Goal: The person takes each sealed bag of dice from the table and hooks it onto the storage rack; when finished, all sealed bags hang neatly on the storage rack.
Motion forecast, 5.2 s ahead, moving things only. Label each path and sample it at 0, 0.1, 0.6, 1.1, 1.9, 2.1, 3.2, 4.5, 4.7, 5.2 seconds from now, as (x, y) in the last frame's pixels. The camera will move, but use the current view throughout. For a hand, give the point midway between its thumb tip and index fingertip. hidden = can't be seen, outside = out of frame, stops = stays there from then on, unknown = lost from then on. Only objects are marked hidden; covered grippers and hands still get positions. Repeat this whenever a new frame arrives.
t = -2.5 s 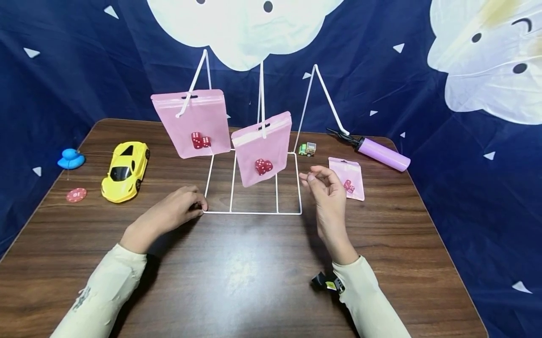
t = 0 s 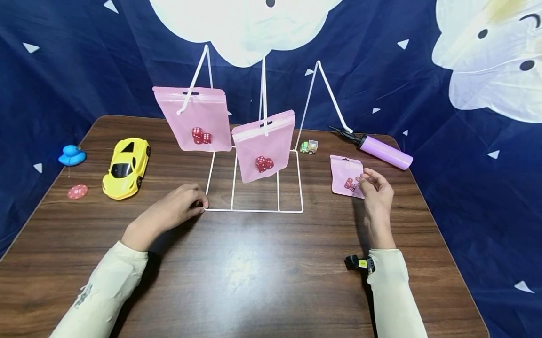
pink sealed bag of red dice: (347, 177) (347, 177) (347, 177) (347, 177) (349, 177) (350, 177) (361, 159) (399, 146) (403, 146) (398, 153)
right hand: (356, 175) (358, 175) (364, 182) (364, 187) (360, 188) (360, 189) (374, 173) (410, 171) (413, 172) (406, 178)

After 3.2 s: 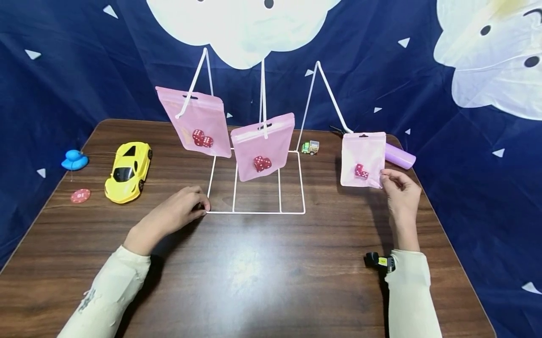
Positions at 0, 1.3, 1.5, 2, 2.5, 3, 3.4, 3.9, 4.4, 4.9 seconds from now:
pink sealed bag of red dice: (362, 161) (400, 147) (404, 147) (398, 154) (371, 160) (354, 162) (349, 164) (346, 163) (342, 162) (327, 139)
right hand: (376, 173) (412, 171) (416, 172) (408, 178) (386, 182) (371, 183) (366, 182) stops

